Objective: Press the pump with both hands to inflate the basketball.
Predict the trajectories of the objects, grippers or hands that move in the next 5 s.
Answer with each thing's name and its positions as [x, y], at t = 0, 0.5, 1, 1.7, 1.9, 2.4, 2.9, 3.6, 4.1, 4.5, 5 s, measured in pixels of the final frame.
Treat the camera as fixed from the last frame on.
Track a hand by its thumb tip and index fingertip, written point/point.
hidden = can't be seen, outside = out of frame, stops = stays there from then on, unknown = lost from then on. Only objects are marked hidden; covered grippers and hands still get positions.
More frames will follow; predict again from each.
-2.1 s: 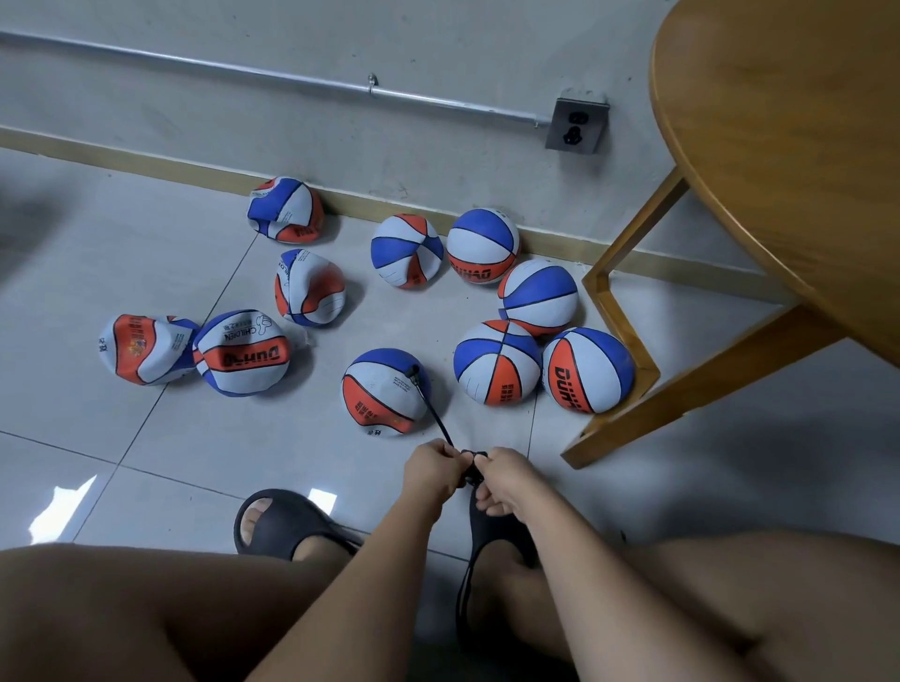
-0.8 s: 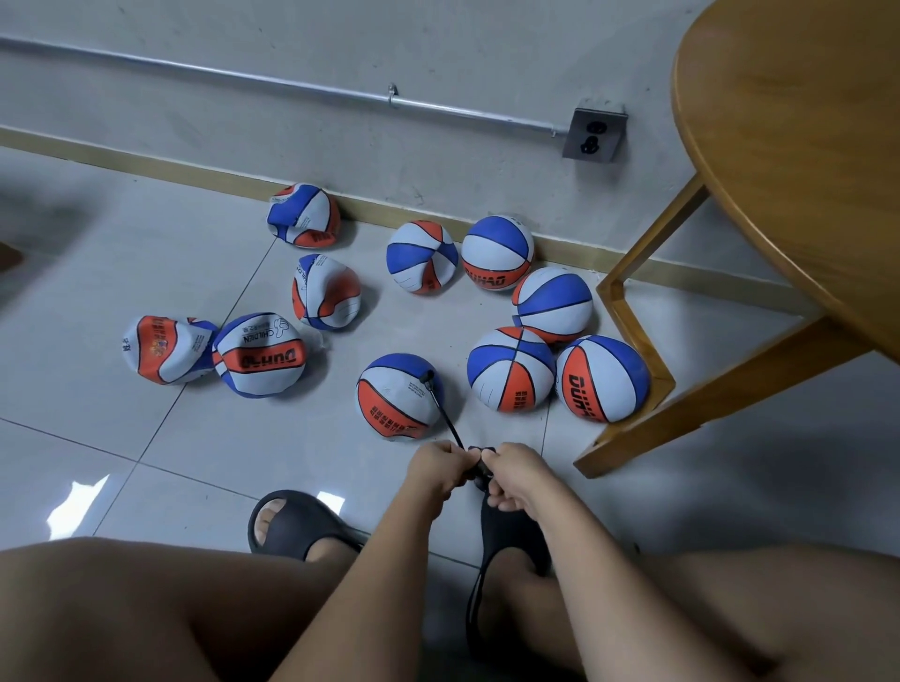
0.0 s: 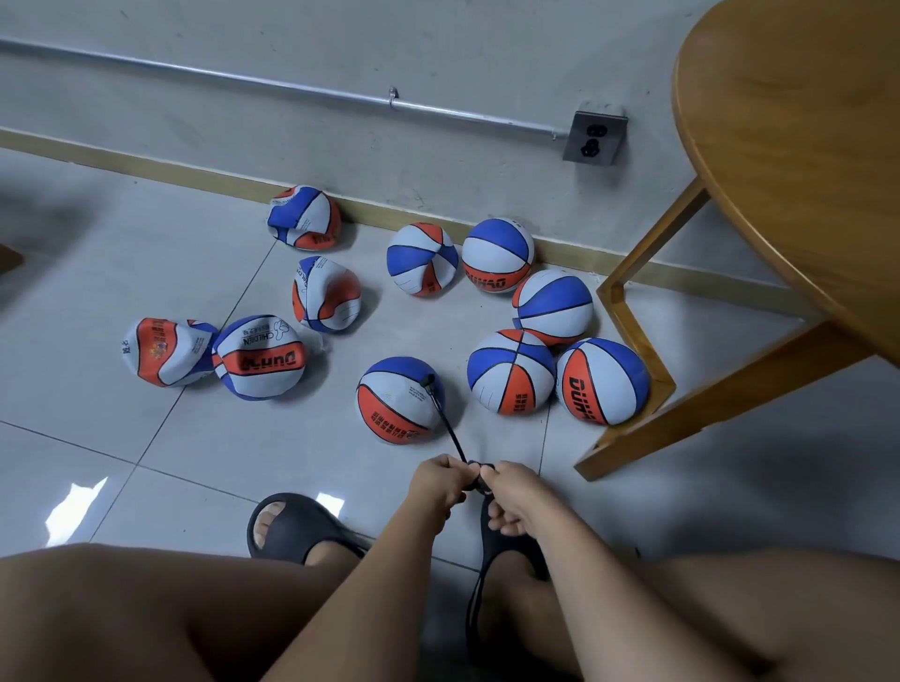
black hand air pump: [481, 480] [482, 448] [482, 479] [483, 454] [481, 468] [482, 457] [480, 466] [484, 445] [480, 473] [482, 451] [479, 462]
left hand: [478, 466]/[469, 474] [480, 395]/[467, 407] [479, 468]/[468, 477] [482, 419]/[469, 422] [478, 453]/[469, 455] [481, 426]/[474, 426] [476, 449]/[469, 450] [477, 396]/[470, 403] [476, 460]/[467, 466] [478, 406]/[467, 413] [477, 441]/[465, 448]
right hand: [487, 465]/[484, 486] [494, 397]/[486, 418] [489, 467]/[482, 486] [494, 418]/[494, 447] [489, 452]/[486, 475] [495, 424]/[493, 447] [490, 448]/[489, 467] [497, 397]/[494, 417] [488, 458]/[481, 478] [494, 403]/[486, 425] [490, 438]/[479, 452]

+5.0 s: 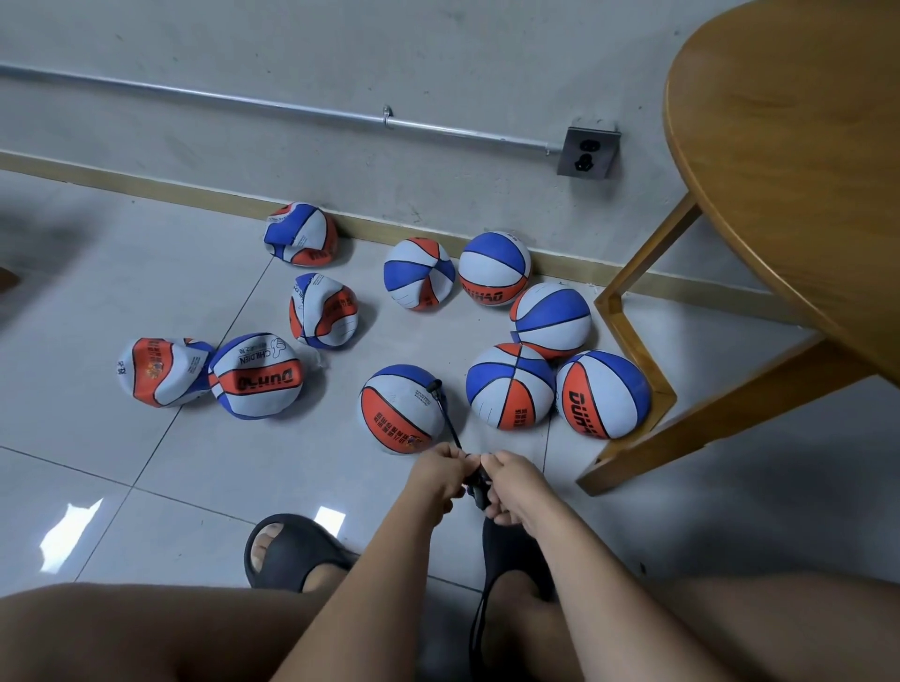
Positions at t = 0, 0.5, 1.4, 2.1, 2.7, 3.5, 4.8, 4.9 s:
black hand air pump: [478, 481] [480, 474] [485, 495] [481, 483] [480, 469] [482, 496] [483, 463] [482, 464]
left hand: [476, 459]/[464, 466] [479, 434]/[470, 452] [482, 475]/[472, 495] [477, 457]/[466, 474] [481, 418]/[473, 440] [483, 474]/[472, 497] [479, 402]/[466, 427] [478, 406]/[466, 431]
right hand: [489, 455]/[478, 470] [493, 434]/[483, 452] [495, 475]/[486, 485] [492, 454]/[481, 467] [495, 416]/[482, 430] [493, 470]/[484, 482] [495, 402]/[483, 422] [496, 406]/[482, 426]

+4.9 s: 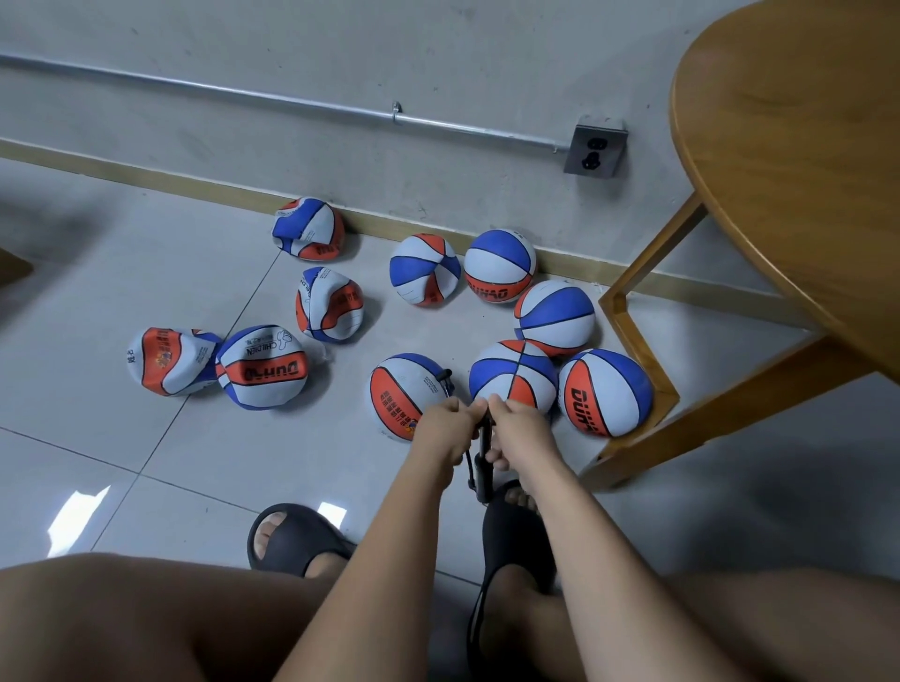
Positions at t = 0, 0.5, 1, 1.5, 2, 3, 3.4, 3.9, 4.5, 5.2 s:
black hand air pump: [484, 457] [483, 490] [485, 455] [481, 478] [482, 467] [483, 475] [484, 459] [482, 487] [482, 457] [485, 485]
left hand: [480, 399]/[468, 424] [482, 473]/[473, 498] [482, 397]/[466, 421] [480, 454]/[468, 476] [485, 428]/[470, 449] [484, 446]/[471, 467] [482, 409]/[465, 432] [481, 472]/[473, 496] [482, 406]/[471, 433] [482, 464]/[476, 489]
right hand: [499, 400]/[485, 419] [491, 469]/[478, 486] [498, 397]/[486, 418] [492, 450]/[478, 467] [497, 425]/[482, 439] [494, 445]/[481, 459] [491, 409]/[480, 431] [490, 467]/[479, 492] [493, 404]/[479, 426] [493, 460]/[480, 481]

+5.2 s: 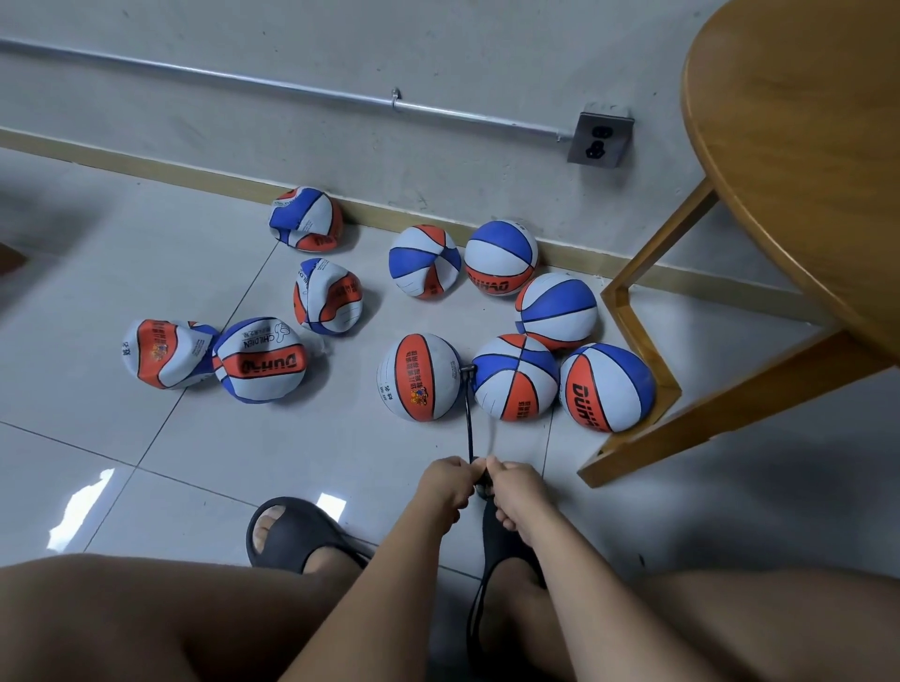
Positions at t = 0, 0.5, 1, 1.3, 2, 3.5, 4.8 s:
black hand air pump: [485, 480] [484, 458] [486, 482] [487, 449] [483, 480] [483, 454] [483, 454]
left hand: [482, 459]/[476, 484] [484, 410]/[475, 433] [484, 462]/[477, 484] [487, 390]/[480, 414] [479, 461]/[474, 486] [484, 404]/[477, 426] [482, 399]/[472, 422]
right hand: [494, 454]/[480, 476] [497, 407]/[480, 428] [496, 458]/[478, 474] [504, 389]/[490, 416] [491, 457]/[477, 481] [496, 403]/[484, 431] [494, 398]/[482, 425]

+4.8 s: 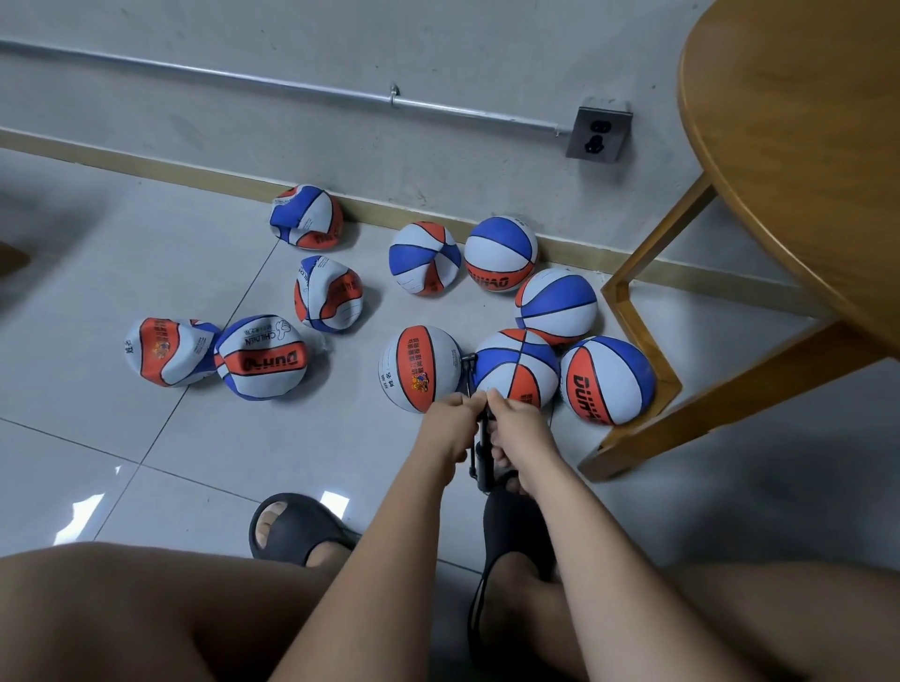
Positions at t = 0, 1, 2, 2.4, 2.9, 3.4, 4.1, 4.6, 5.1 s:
black hand air pump: [484, 449] [486, 454] [486, 468] [487, 446] [486, 469] [487, 447] [487, 475] [487, 444] [489, 457]
left hand: [482, 394]/[472, 417] [484, 406]/[478, 431] [482, 443]/[478, 466] [485, 391]/[480, 418] [481, 446]/[476, 472] [486, 388]/[480, 418] [483, 452]/[475, 480] [485, 387]/[476, 415] [491, 417]/[485, 445]
right hand: [494, 393]/[482, 420] [499, 404]/[483, 427] [495, 439]/[478, 460] [497, 390]/[482, 415] [494, 443]/[478, 467] [500, 391]/[485, 416] [495, 450]/[479, 473] [498, 388]/[482, 415] [502, 416]/[483, 437]

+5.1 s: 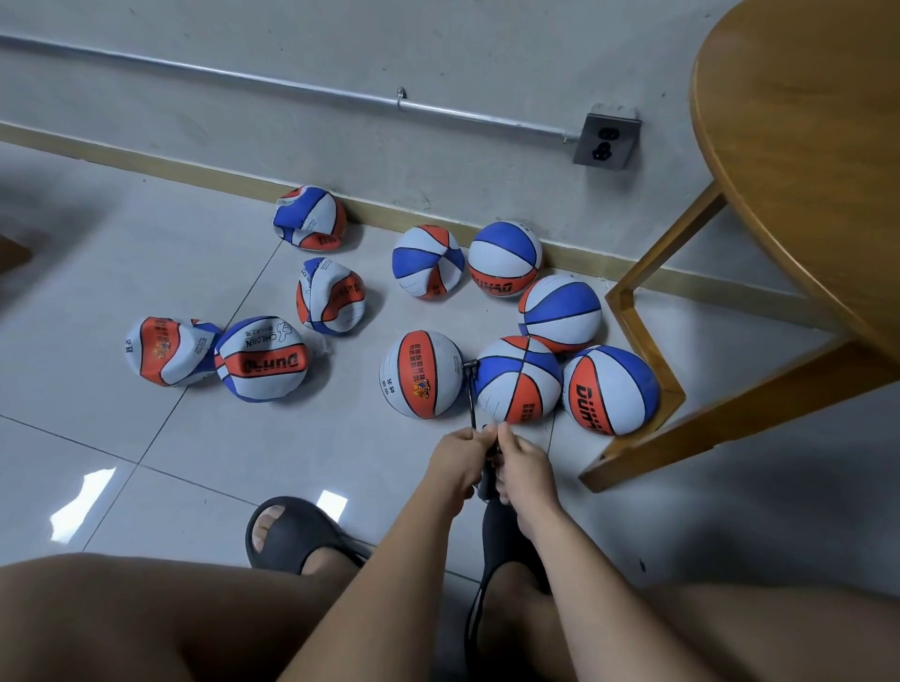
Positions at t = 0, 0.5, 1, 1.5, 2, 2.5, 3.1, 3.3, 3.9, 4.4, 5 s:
black hand air pump: [489, 467] [486, 475] [489, 456] [486, 476] [486, 451] [483, 477] [489, 453] [486, 463] [476, 464] [479, 447] [486, 445]
left hand: [493, 426]/[485, 454] [480, 448]/[478, 476] [494, 405]/[487, 430] [484, 452]/[480, 481] [489, 397]/[476, 421] [480, 453]/[478, 485] [489, 402]/[482, 430] [486, 424]/[482, 449] [437, 398]/[418, 373] [449, 384]/[418, 334] [454, 387]/[426, 336]
right hand: [504, 425]/[484, 446] [493, 446]/[475, 466] [503, 401]/[485, 425] [494, 451]/[479, 482] [497, 395]/[484, 429] [490, 452]/[475, 481] [498, 402]/[480, 423] [497, 424]/[490, 463] [482, 441]/[483, 475] [485, 413]/[493, 454] [491, 412]/[509, 451]

